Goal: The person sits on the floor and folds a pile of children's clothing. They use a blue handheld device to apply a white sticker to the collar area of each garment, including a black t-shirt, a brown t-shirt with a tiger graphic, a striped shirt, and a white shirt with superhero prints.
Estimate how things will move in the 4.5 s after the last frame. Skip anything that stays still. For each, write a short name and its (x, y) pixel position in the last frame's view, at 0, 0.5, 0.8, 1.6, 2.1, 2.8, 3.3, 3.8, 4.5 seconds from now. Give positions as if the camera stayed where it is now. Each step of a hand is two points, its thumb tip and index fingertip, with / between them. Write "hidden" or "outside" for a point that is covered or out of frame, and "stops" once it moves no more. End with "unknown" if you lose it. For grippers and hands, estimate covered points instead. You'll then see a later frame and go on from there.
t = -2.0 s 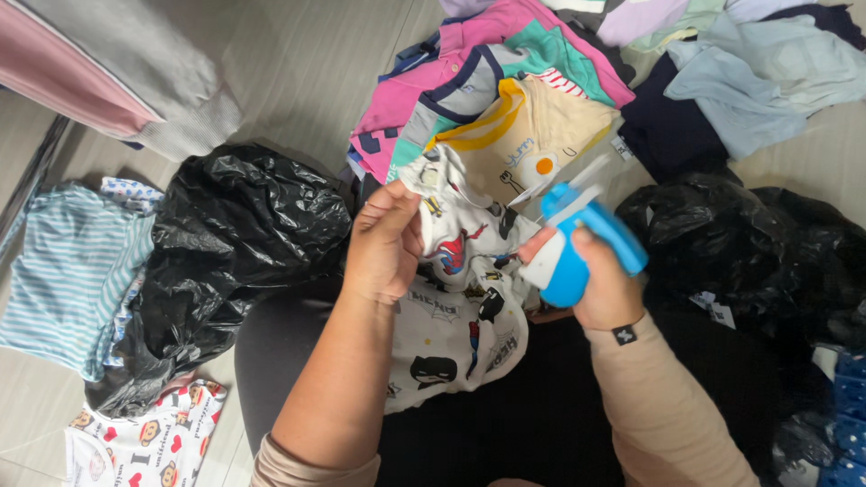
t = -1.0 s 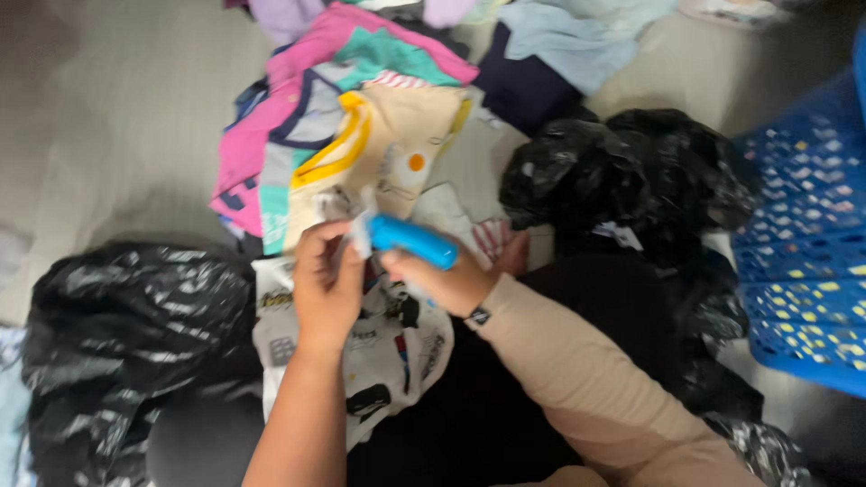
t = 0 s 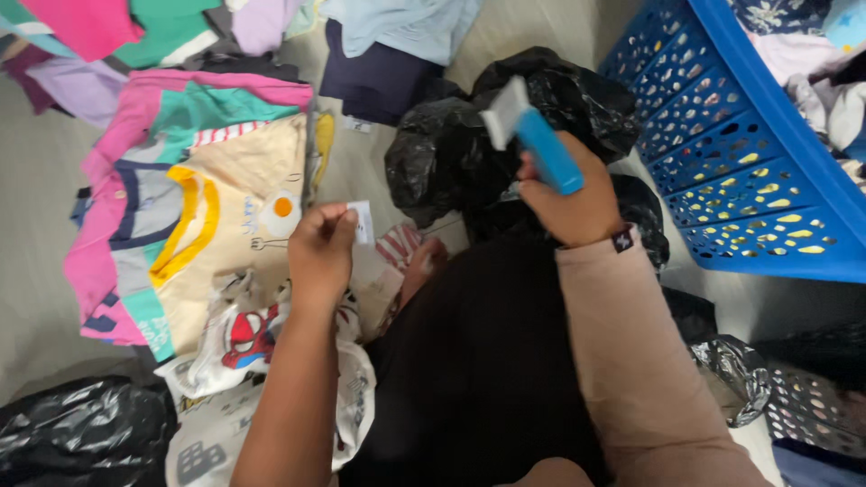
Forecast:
blue tagging gun: (544, 146) (527, 189) (548, 180) (297, 247) (275, 343) (275, 325) (310, 247) (305, 261) (264, 342)
white superhero print shirt: (250, 379) (250, 379) (250, 379) (250, 379) (250, 379) (250, 379) (292, 383) (264, 404) (241, 423)
small white paper tag: (360, 222) (358, 191) stops
small white price tag: (531, 196) (537, 194) (540, 193) (289, 319) (193, 339) (205, 344) (210, 298) (215, 255) (229, 394)
left hand: (349, 214)/(346, 210) (399, 195)/(382, 179) (404, 221)/(394, 208) (302, 336)/(291, 325) (175, 337)/(176, 342) (172, 350)/(181, 349) (246, 326)/(232, 319) (233, 347)/(227, 347) (177, 349)/(168, 339)
right hand: (519, 187)/(522, 158) (535, 199)/(543, 189) (543, 193)/(549, 179) (272, 303)/(266, 282) (212, 382)/(231, 373) (212, 354)/(244, 366) (261, 283)/(263, 266) (242, 313)/(242, 292) (195, 397)/(199, 381)

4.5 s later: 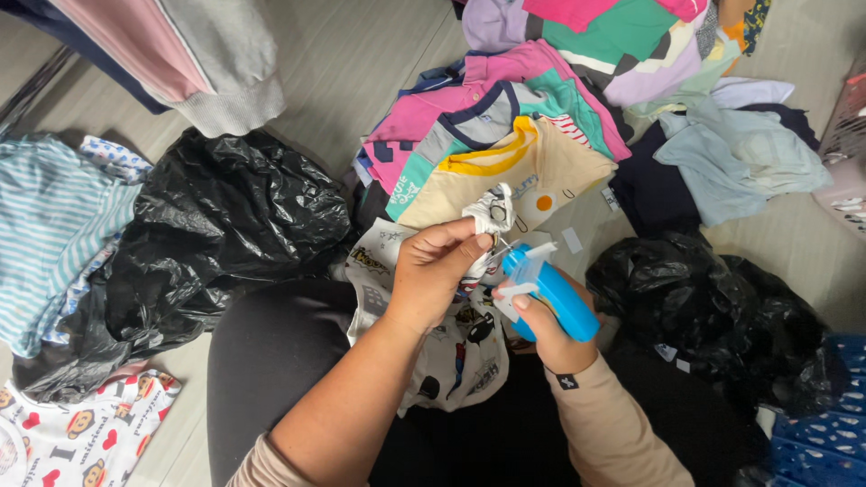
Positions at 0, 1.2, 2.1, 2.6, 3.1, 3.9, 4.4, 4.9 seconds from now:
blue tagging gun: (544, 291) (536, 304) (508, 295) (515, 304) (586, 255) (598, 253) stops
white superhero print shirt: (453, 318) (436, 325) (440, 327) (445, 331) (448, 304) (440, 314) (509, 281) (534, 295)
small white price tag: (506, 300) hidden (469, 260) (468, 270) (412, 211) hidden hidden hidden
left hand: (488, 236)/(484, 224) (495, 257)/(489, 249) (473, 238)/(473, 238) (481, 239)/(479, 237) (403, 196)/(413, 196) (384, 260)/(371, 246) (330, 220)/(295, 177) (377, 186)/(372, 157)
right hand: (504, 283)/(506, 274) (517, 307)/(502, 310) (480, 284)/(494, 287) (488, 288)/(505, 287) (555, 265)/(569, 266) (518, 255)/(520, 248) (670, 267)/(673, 259) (703, 246)/(705, 235)

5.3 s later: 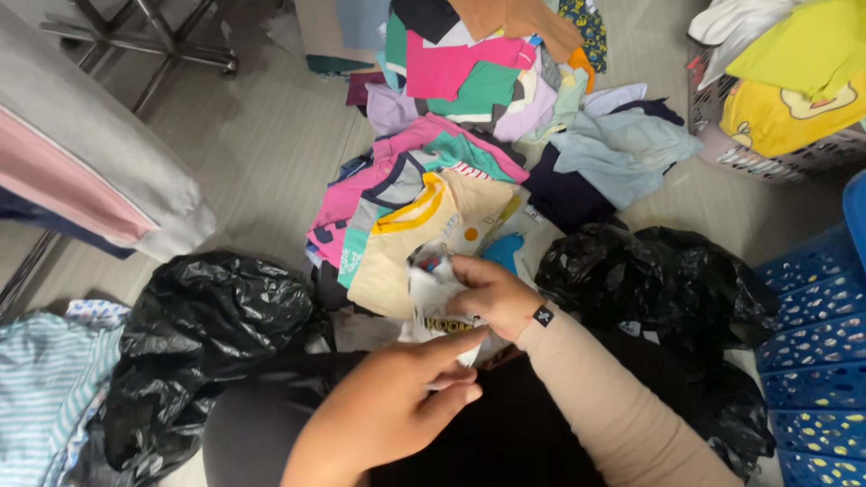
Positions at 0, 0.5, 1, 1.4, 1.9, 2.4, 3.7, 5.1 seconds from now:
white superhero print shirt: (444, 304) (455, 6) (469, 68) (469, 68) (469, 68) (469, 68) hidden hidden
cream egg print shirt with yellow collar: (426, 230) (426, 230) (422, 242) (421, 241) (428, 245) (447, 213) (410, 238) (403, 286)
left hand: (470, 389)/(479, 335) (382, 287)/(377, 272) (386, 294)/(361, 271) (387, 279)/(368, 268) (384, 273)/(379, 260) (372, 251)/(372, 246) (339, 261)/(328, 276) (325, 340)/(319, 327)
right hand: (448, 308)/(425, 275) (564, 54)/(575, 48) (462, 238)/(472, 216) (491, 191)/(487, 186) (469, 223)/(466, 189) (537, 172)/(530, 157) (484, 245)/(491, 234) (500, 333)/(503, 324)

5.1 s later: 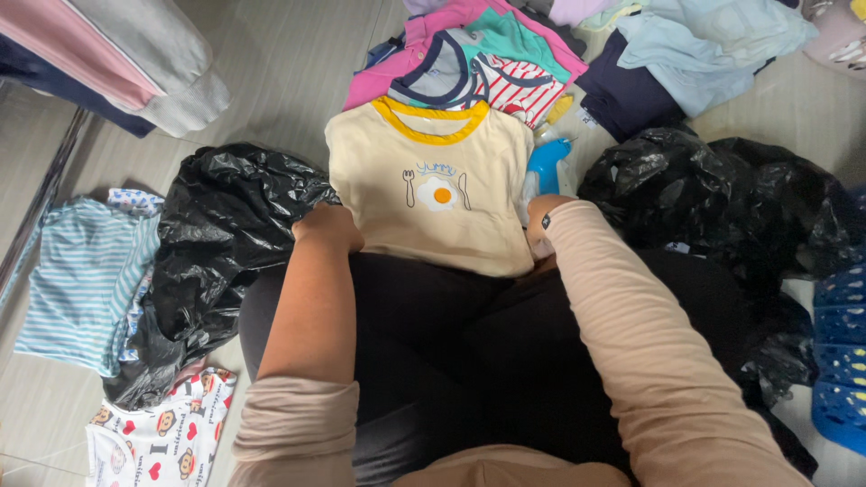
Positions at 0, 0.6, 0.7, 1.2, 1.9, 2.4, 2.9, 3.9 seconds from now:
blue tagging gun: (548, 162) (548, 162) (548, 162) (548, 162) (548, 162) (548, 162) (548, 162) (567, 115)
small white price tag: hidden hidden hidden hidden (694, 262) (696, 251) (517, 200) (434, 162)
left hand: (353, 239)/(347, 226) (457, 242)/(452, 168) (458, 243)/(454, 169) (481, 281)/(464, 244) (501, 286)/(492, 278) (504, 286)/(492, 273) (533, 209)/(525, 187) (442, 165)/(414, 155)
right hand: (534, 243)/(538, 234) (548, 173)/(557, 158) (564, 165)/(574, 149) (756, 289)/(751, 281) (705, 264)/(704, 260) (707, 254)/(696, 257) (548, 200)/(539, 180) (572, 139)/(583, 119)

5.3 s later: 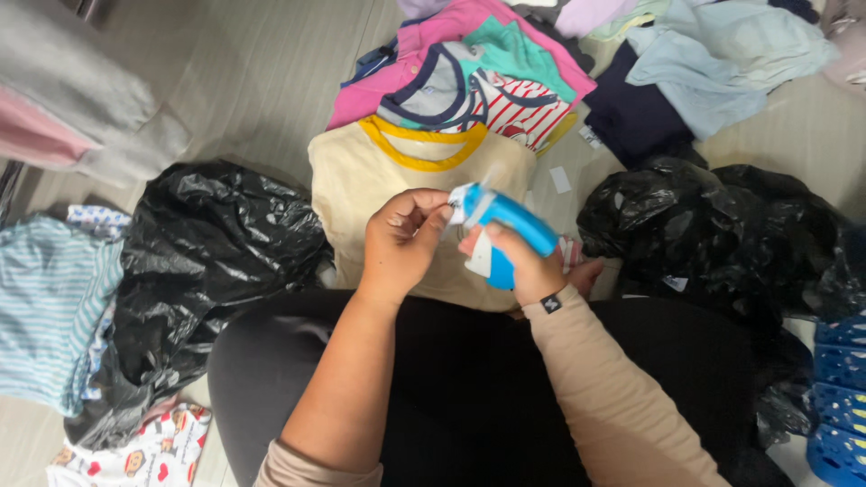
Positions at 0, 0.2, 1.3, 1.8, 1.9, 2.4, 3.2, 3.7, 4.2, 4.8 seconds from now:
blue tagging gun: (507, 230) (592, 191) (472, 248) (461, 240) (465, 241) (467, 243) (454, 245) (546, 202) (554, 221) (594, 318)
cream egg print shirt with yellow collar: (413, 203) (423, 215) (379, 239) (379, 234) (379, 234) (404, 252) (413, 260) (407, 246) (412, 250) (474, 263)
small white price tag: (460, 203) (459, 212) (454, 269) (456, 261) (458, 258) (423, 252) (425, 245) (404, 183) (489, 213) (523, 191)
left hand: (450, 205)/(448, 194) (465, 168)/(457, 157) (427, 221)/(414, 194) (422, 220)/(418, 191) (418, 220)/(417, 196) (413, 219)/(410, 212) (417, 210)/(417, 210) (359, 194)/(362, 201) (457, 292)/(439, 259) (439, 301)/(432, 258)
right hand: (476, 230)/(474, 235) (584, 177)/(545, 185) (449, 248)/(455, 257) (460, 249)/(474, 269) (464, 246)/(482, 267) (447, 256)/(457, 264) (443, 247)/(452, 277) (536, 218)/(574, 199) (503, 215)/(491, 209) (500, 258)/(504, 223)

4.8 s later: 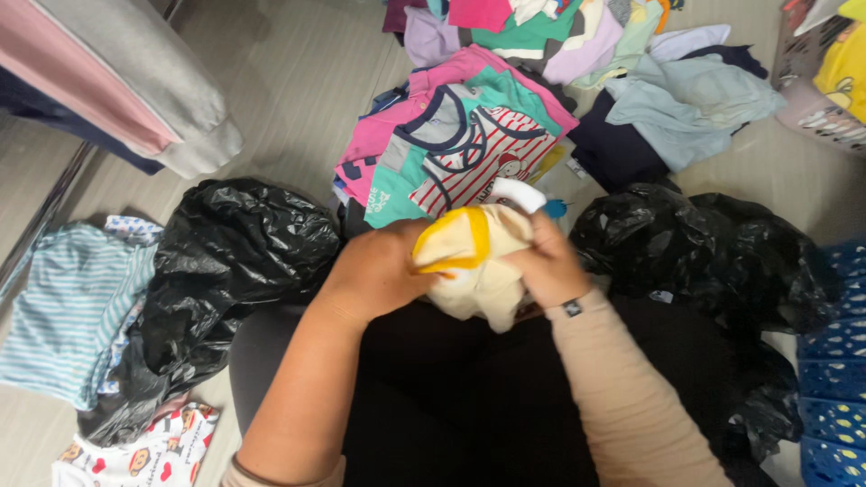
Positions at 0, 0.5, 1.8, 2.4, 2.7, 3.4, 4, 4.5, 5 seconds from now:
cream egg print shirt with yellow collar: (474, 261) (464, 207) (449, 201) (446, 284) outside outside hidden hidden hidden
red and white striped tank top: (484, 160) (484, 160) (484, 160) (484, 160) (484, 160) (484, 160) (480, 159) (553, 170) (455, 162)
left hand: (442, 286)/(437, 249) (335, 168)/(344, 150) (334, 189)/(312, 171) (429, 263)/(443, 246) (334, 193)/(343, 183) (421, 249)/(412, 239) (428, 209)/(411, 201) (489, 247)/(489, 245) (382, 235)/(385, 250)
right hand: (497, 254)/(501, 224) (574, 187)/(575, 151) (587, 149)/(590, 139) (450, 242)/(427, 218) outside (439, 244)/(456, 227) (442, 225)/(453, 220) (637, 185)/(622, 186) (450, 148)/(446, 132)

